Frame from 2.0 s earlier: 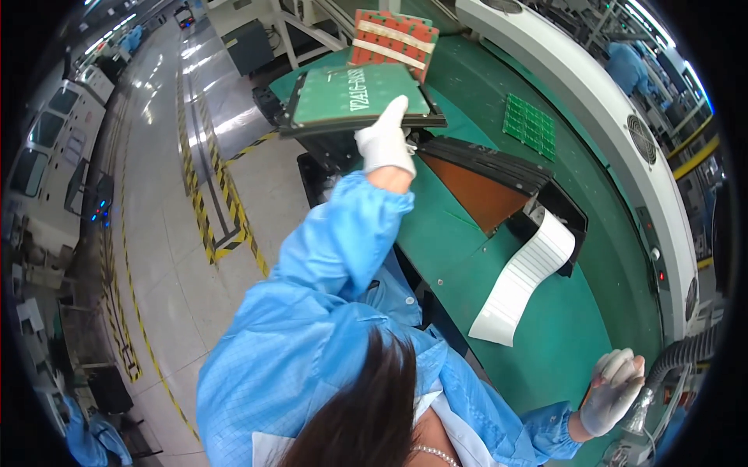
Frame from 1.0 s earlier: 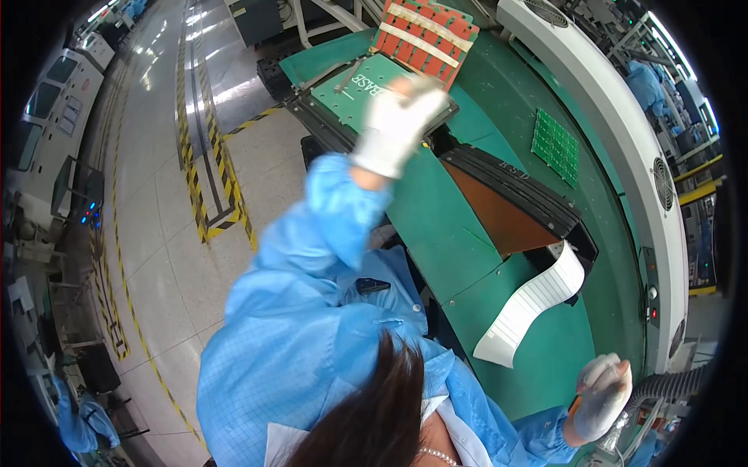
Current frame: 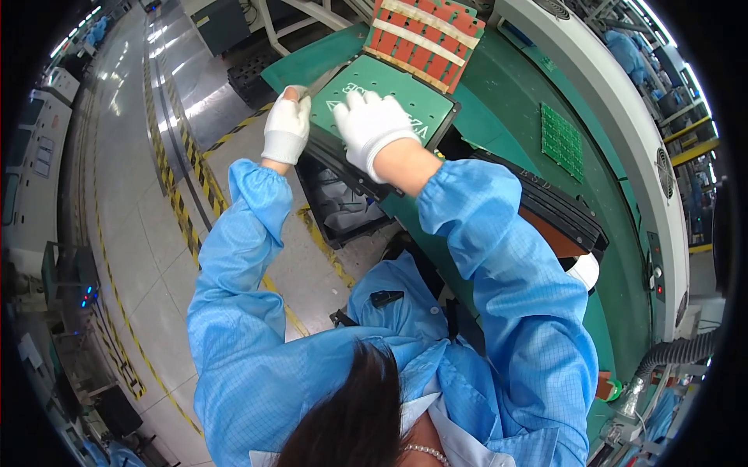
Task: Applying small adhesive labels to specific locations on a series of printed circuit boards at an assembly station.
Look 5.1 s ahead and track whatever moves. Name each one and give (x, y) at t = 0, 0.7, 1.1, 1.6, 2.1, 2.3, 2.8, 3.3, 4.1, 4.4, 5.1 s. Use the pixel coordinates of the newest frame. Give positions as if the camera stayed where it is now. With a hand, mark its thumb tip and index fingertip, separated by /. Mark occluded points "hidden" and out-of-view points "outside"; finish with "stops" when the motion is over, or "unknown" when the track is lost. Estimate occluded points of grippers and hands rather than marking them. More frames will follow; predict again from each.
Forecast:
green cover plate with red strips: (388, 103) (428, 37) (428, 42) (434, 44) stops
green printed circuit board panel: hidden (379, 115) (379, 115) (375, 117) (381, 105) (388, 105) (531, 142) (575, 165) (507, 257) (560, 182) (570, 150)
left hand: (305, 98)/(304, 92) (299, 99)/(298, 96) (298, 100)/(298, 96) (301, 102)/(301, 94) (353, 149)/(377, 109) (389, 130)/(398, 121) (485, 114)/(501, 100) (543, 128)/(554, 123) (480, 269)/(497, 255) (509, 207)/(498, 146) (441, 235)/(442, 229)
right hand: (355, 136)/(349, 117) (466, 2)/(473, 3) (453, 4)/(460, 5) (398, 95)/(401, 88) (391, 82)/(396, 70) (416, 83)/(423, 76) (689, 266)/(674, 244) (664, 334)/(656, 322) (651, 317)/(642, 307) (629, 275)/(620, 225) (587, 96)/(604, 101)

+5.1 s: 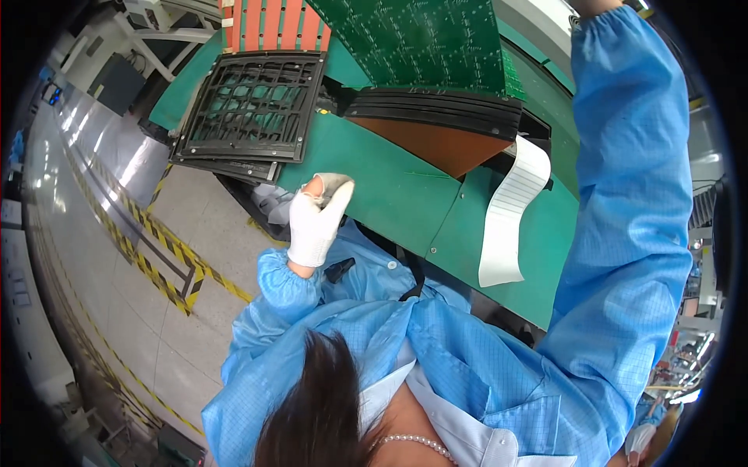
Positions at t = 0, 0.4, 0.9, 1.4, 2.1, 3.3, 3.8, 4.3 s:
green printed circuit board panel: (421, 35) (422, 44) (422, 48) (386, 167) (464, 76) (487, 73) (560, 137) (577, 281)
left hand: (348, 189)/(349, 182) (346, 192)/(347, 186) (344, 193)/(346, 187) (350, 225)/(351, 214) (428, 65)/(441, 56) (477, 255)/(498, 242) (477, 255)/(501, 239) (483, 267)/(498, 254)
right hand: outside outside outside (449, 227)/(455, 211) (641, 171)/(603, 153) (514, 97)/(525, 102) (598, 148)/(592, 148) (637, 252)/(629, 245)

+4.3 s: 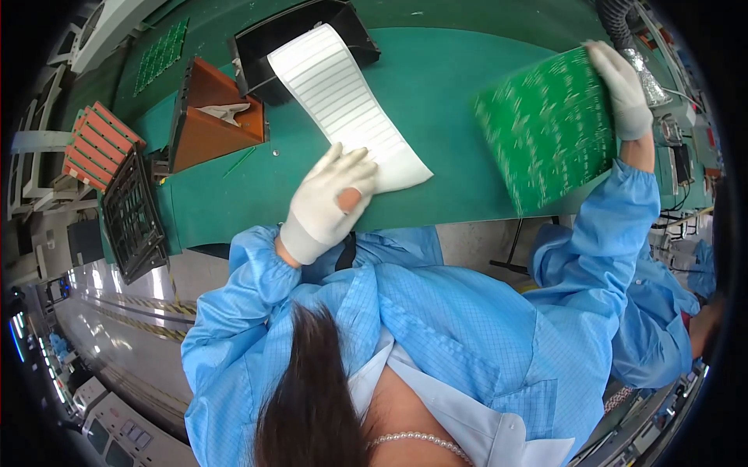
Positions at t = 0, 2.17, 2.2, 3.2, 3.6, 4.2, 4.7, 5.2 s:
green printed circuit board panel: (547, 128) (458, 157) stops
long white label strip: (348, 111) (340, 104) (341, 103) (340, 103) (350, 96) (328, 100) (340, 94) (337, 90)
left hand: (363, 199)/(369, 175) (341, 173)/(331, 135) (337, 172)/(327, 134) (334, 168)/(322, 127) (339, 164)/(327, 126) (332, 157)/(326, 122) (367, 153)/(363, 128) (374, 158)/(368, 114)
right hand: (596, 46)/(582, 44) (401, 150)/(409, 128) (436, 131)/(444, 113) (498, 104)/(500, 103) (479, 119)/(488, 85) (399, 139)/(401, 115) (426, 139)/(417, 122) (419, 139)/(414, 119)

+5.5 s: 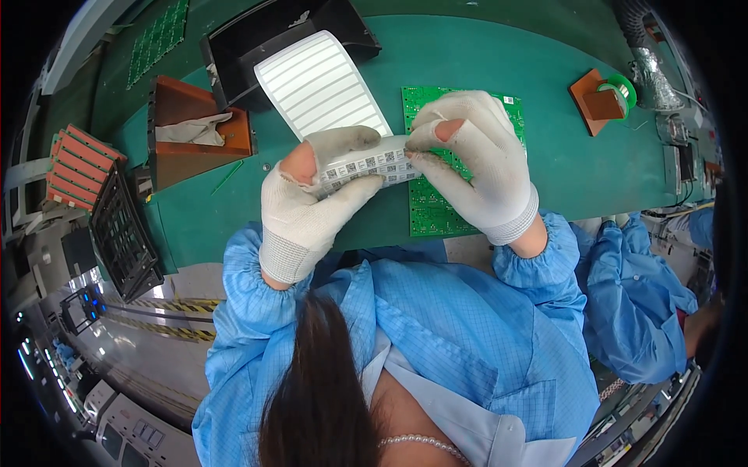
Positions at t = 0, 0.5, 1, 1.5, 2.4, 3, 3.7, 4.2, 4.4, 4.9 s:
small white QR label: hidden (408, 154) (470, 96) (464, 96) hidden hidden hidden hidden hidden hidden
small white QR label: hidden hidden hidden hidden (402, 156) (429, 93) stops
small white QR label: hidden hidden hidden hidden hidden hidden hidden (406, 152) (441, 123) (433, 119)
left hand: (375, 183)/(367, 139) (376, 181)/(366, 139) (348, 174)/(343, 135) (350, 174)/(342, 133) (370, 177)/(363, 136) (366, 179)/(357, 140) (369, 184)/(365, 143) (370, 188)/(365, 146) (363, 193)/(358, 152) (366, 192)/(360, 150)
right hand: (426, 155)/(422, 143) (424, 156)/(424, 146) (483, 94)/(481, 91) (475, 93)/(476, 90) (422, 145)/(419, 132) (441, 92)/(443, 88) (420, 137)/(415, 108) (421, 151)/(420, 139) (456, 120)/(456, 114) (447, 116)/(451, 112)

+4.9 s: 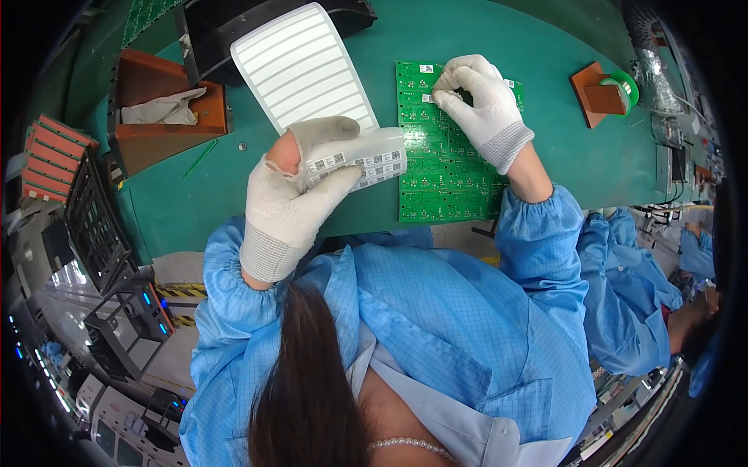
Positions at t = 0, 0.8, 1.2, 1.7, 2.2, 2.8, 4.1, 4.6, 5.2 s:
green cover plate with red strips: (54, 160) (54, 160) (54, 160) (54, 160) (54, 160) (54, 160) (52, 157) (47, 164) (48, 266)
black lattice carrier frame: (98, 219) (98, 219) (98, 219) (98, 219) (98, 219) (98, 219) (110, 301) (163, 400) (166, 395)
stack of black carrier frames: (112, 249) (112, 249) (112, 249) (112, 249) (112, 249) (112, 249) (117, 300) (172, 394) (175, 389)
stack of red-striped cover plates: hidden hidden hidden hidden hidden hidden (48, 150) (45, 124) (42, 210)
long white label strip: (312, 85) (318, 84) (322, 82) (306, 93) (300, 96) (337, 105) hidden hidden hidden
small white QR label: hidden hidden (375, 162) (474, 103) (457, 105) (457, 103) hidden hidden hidden
left hand: (354, 176)/(349, 129) (363, 180)/(358, 131) (370, 179)/(365, 134) (351, 185)/(340, 139) (343, 185)/(337, 146) (132, 284)/(123, 267) (130, 330)/(132, 319) (189, 420)/(189, 415) (183, 407)/(203, 410)
right hand: (443, 96)/(447, 91) (370, 170)/(362, 158) (399, 157)/(399, 142) (490, 103)/(492, 98) (475, 103)/(480, 99) (517, 86)/(516, 61) (51, 127)/(47, 118) (41, 117)/(50, 105) (33, 219)/(41, 206)

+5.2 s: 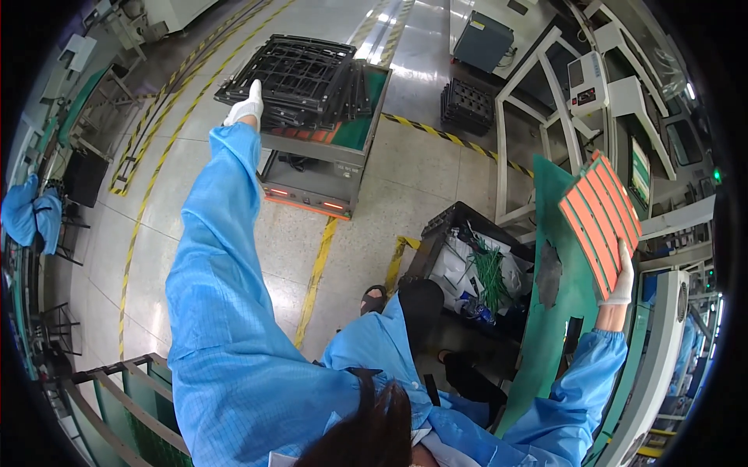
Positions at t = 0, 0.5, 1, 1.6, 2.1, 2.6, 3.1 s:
green cover plate with red strips: (600, 224) (433, 73) (310, 48) (349, 28) (383, 20) (370, 1) (522, 148)
black lattice carrier frame: (290, 75) (310, 65) (284, 72) (314, 44) (314, 44) hidden hidden
stack of black carrier frames: (288, 93) (311, 82) (285, 83) (308, 52) (308, 52) hidden hidden
stack of red-striped cover plates: (608, 216) (445, 64) (317, 33) (363, 16) (397, 8) stops
left hand: (259, 88)/(235, 107) (291, 78)/(274, 105) (266, 63)/(259, 92) (337, 53)/(315, 54) (378, 28)/(381, 31) (365, 14)/(360, 12) (480, 131)/(482, 129)
right hand: (622, 242)/(612, 232) (473, 73)/(467, 74) (325, 41)/(338, 43) (434, 98)/(433, 95) (519, 176)/(513, 175) (519, 186)/(512, 185) (655, 200)/(652, 182)

